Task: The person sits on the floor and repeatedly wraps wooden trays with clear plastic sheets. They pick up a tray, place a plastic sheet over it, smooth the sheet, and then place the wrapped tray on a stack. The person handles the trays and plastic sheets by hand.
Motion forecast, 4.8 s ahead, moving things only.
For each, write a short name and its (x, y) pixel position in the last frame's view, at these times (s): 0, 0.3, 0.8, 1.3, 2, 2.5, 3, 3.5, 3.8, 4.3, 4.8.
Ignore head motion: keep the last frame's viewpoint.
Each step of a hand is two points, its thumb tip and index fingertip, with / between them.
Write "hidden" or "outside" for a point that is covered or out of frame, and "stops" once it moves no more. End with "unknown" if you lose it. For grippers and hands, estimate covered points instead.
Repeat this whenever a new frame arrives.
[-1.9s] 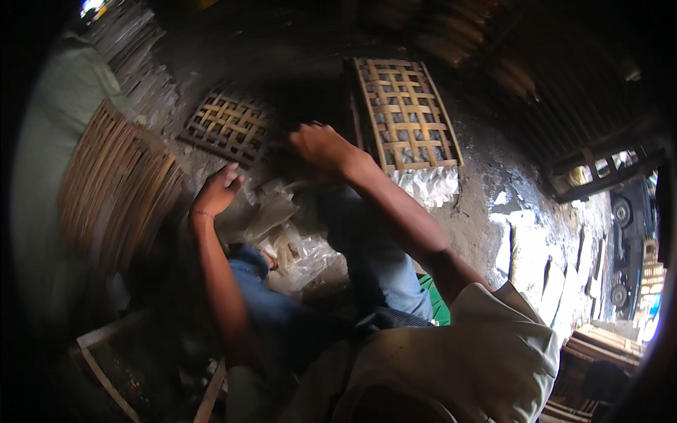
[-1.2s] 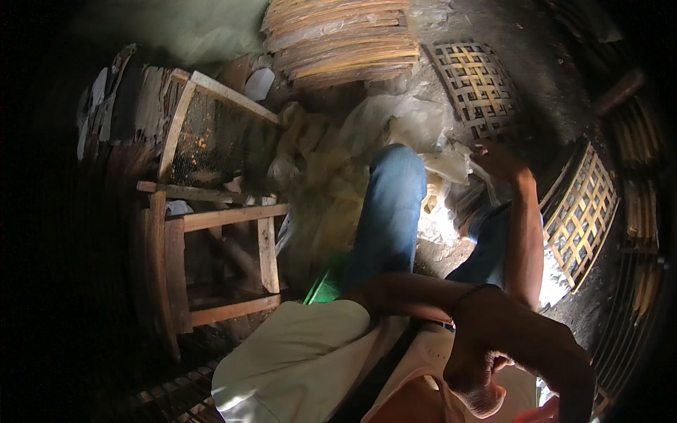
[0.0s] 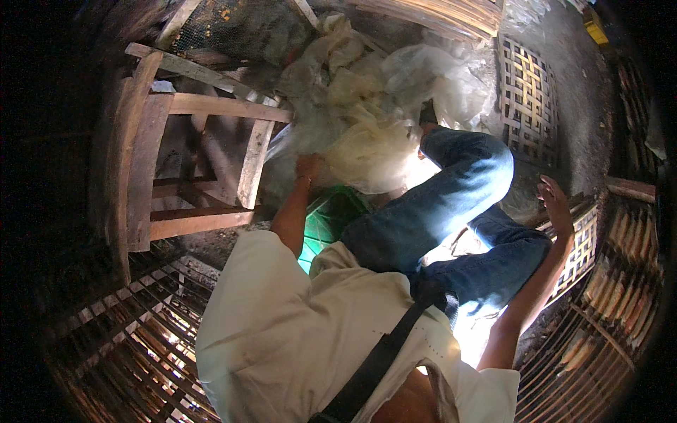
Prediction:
clear plastic sheet: hidden hidden hidden hidden hidden hidden (328, 161) (323, 142) (358, 121) (531, 68) (548, 113)
narrow clear plastic sheet: hidden hidden hidden hidden hidden hidden (304, 162) (290, 133) (326, 103) outside (364, 30)
crumpled translucent plastic sheet: (305, 129) (307, 131) (305, 84) (317, 66) (369, 95) (369, 95) (369, 95) (369, 95) hidden hidden hidden
left hand: (326, 163)/(319, 156) (322, 169)/(318, 158) (282, 98)/(287, 85) (295, 64)/(309, 42) (310, 138)/(305, 127) (303, 174)/(299, 172) (285, 149)/(288, 144) (254, 106)/(248, 101) (310, 47)/(310, 43) outside (282, 62)/(278, 44)
right hand: (541, 186)/(541, 177) (541, 185)/(541, 175) (544, 186)/(544, 176) (544, 185)/(543, 174) (543, 183)/(544, 173) (542, 185)/(541, 178) (536, 170)/(535, 161) (534, 169)/(537, 155) (404, 137)/(428, 94) (568, 101)/(563, 98) (576, 143)/(579, 133)

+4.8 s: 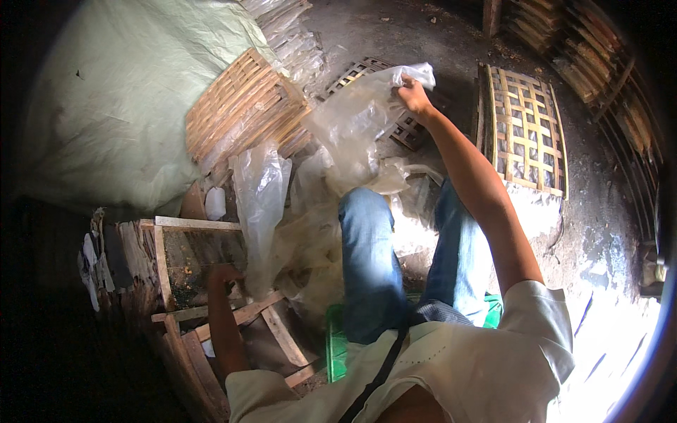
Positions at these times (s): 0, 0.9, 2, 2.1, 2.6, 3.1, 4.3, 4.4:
clear plastic sheet: (360, 114) (384, 130) (360, 156) (352, 161) (346, 125) (377, 127) (515, 133) (513, 135)
left hand: (242, 273)/(232, 264) (344, 133)/(346, 130) (315, 132)/(301, 117) (316, 133)/(303, 118) (307, 125)/(309, 113) (325, 129)/(316, 118) (485, 144)/(489, 127) (483, 143)/(486, 126)
right hand: (393, 92)/(387, 83) (407, 92)/(400, 74) (387, 116)/(394, 128) (374, 131)/(377, 146) (373, 125)/(367, 123) (422, 81)/(424, 69) (550, 185)/(551, 176) (547, 184)/(549, 175)

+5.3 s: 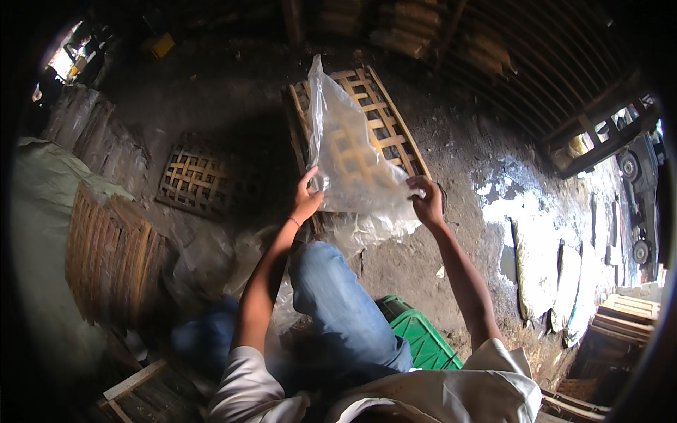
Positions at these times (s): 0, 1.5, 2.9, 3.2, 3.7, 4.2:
woven bamboo tray: (365, 125) (365, 125) (384, 94) (410, 62) (366, 137) (363, 133)
clear plastic sheet: (349, 150) (310, 192) (257, 215) (253, 225) (258, 228) (257, 231)
left hand: (318, 196)/(316, 170) (270, 223)/(286, 204) (224, 226)/(214, 202) (222, 230)/(213, 208) (219, 239)/(208, 216) (222, 239)/(213, 216)
right hand: (415, 197)/(409, 184) (316, 150)/(306, 146) (436, 92)/(441, 94) (435, 86)/(431, 86) (346, 187)/(356, 163) (425, 159)/(429, 162)

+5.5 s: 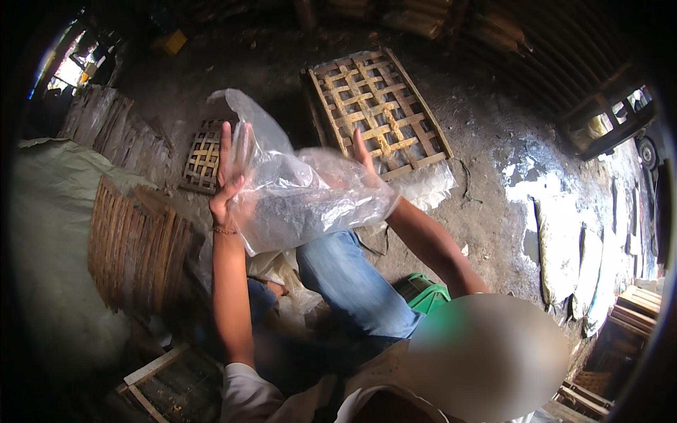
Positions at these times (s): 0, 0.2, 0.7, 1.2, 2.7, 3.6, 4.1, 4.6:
clear plastic sheet: (298, 185) (303, 156) (360, 114) (353, 105) (364, 89) (370, 105) (372, 115) (375, 108)
left hand: (242, 184)/(229, 125) (263, 191)/(255, 140) (333, 173)/(330, 145) (317, 154)/(316, 127) (345, 148)/(343, 118) (363, 179)/(378, 168) (381, 201)/(385, 177) (383, 205)/(396, 158)
right hand: (356, 129)/(310, 148) (348, 112)/(329, 105) (404, 131)/(397, 110) (386, 89)/(379, 70) (408, 82)/(402, 55) (409, 123)/(404, 115) (413, 140)/(421, 110) (438, 136)/(442, 118)

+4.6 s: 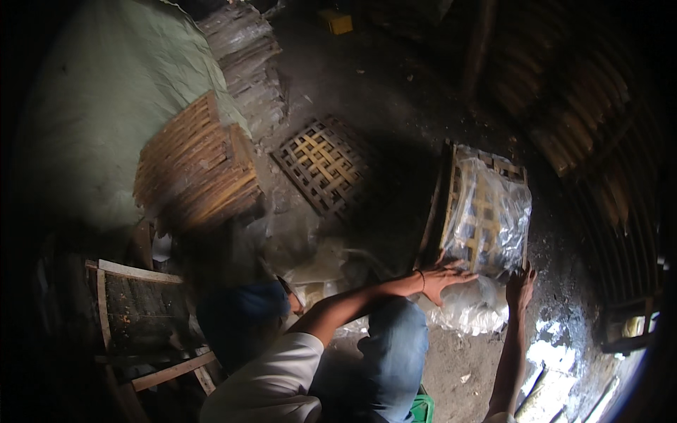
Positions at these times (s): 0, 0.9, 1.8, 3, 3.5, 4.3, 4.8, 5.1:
clear plastic sheet: (487, 220) (482, 220) hidden (471, 207) (481, 212) (490, 218) (492, 220) (505, 228)
left hand: (439, 307)/(477, 277) (438, 291)/(458, 260) (349, 265)/(368, 235) (258, 279)/(253, 269) (269, 288)/(264, 277) (289, 300)/(283, 286) (294, 307)/(291, 293) (284, 307)/(283, 296)
right hand: (516, 274)/(529, 260) (510, 237)/(523, 229) unknown

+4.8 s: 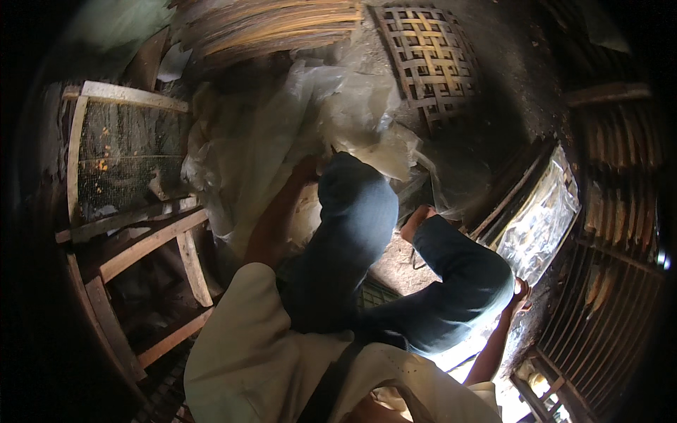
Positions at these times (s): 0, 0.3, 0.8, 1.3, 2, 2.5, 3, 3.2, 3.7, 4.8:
woven bamboo tray: (427, 61) (427, 61) (427, 61) (427, 61) (438, 43) (477, 51) (606, 195) (602, 221) (568, 211) (565, 202)
clear plastic sheet: (540, 220) (543, 234) (534, 229) (527, 227) (530, 224) (547, 228) (576, 278) (576, 278) (576, 278) (547, 238)
left hand: (318, 178)/(320, 160) (306, 173)/(308, 160) (379, 92)/(372, 83) (403, 92)/(399, 100) (397, 40)/(378, 40) (396, 30)/(374, 21) (565, 184)/(561, 172) (559, 221)/(566, 217) (514, 270)/(533, 257) (489, 243)/(488, 252)
right hand: (512, 280)/(515, 279) (511, 285)/(521, 282) (507, 282)/(515, 280) (528, 281)/(534, 286) (537, 274)/(542, 272) (539, 256)/(555, 258) (613, 228)/(595, 192) (604, 221)/(592, 209) (574, 249)/(574, 236) (570, 266)/(569, 259)

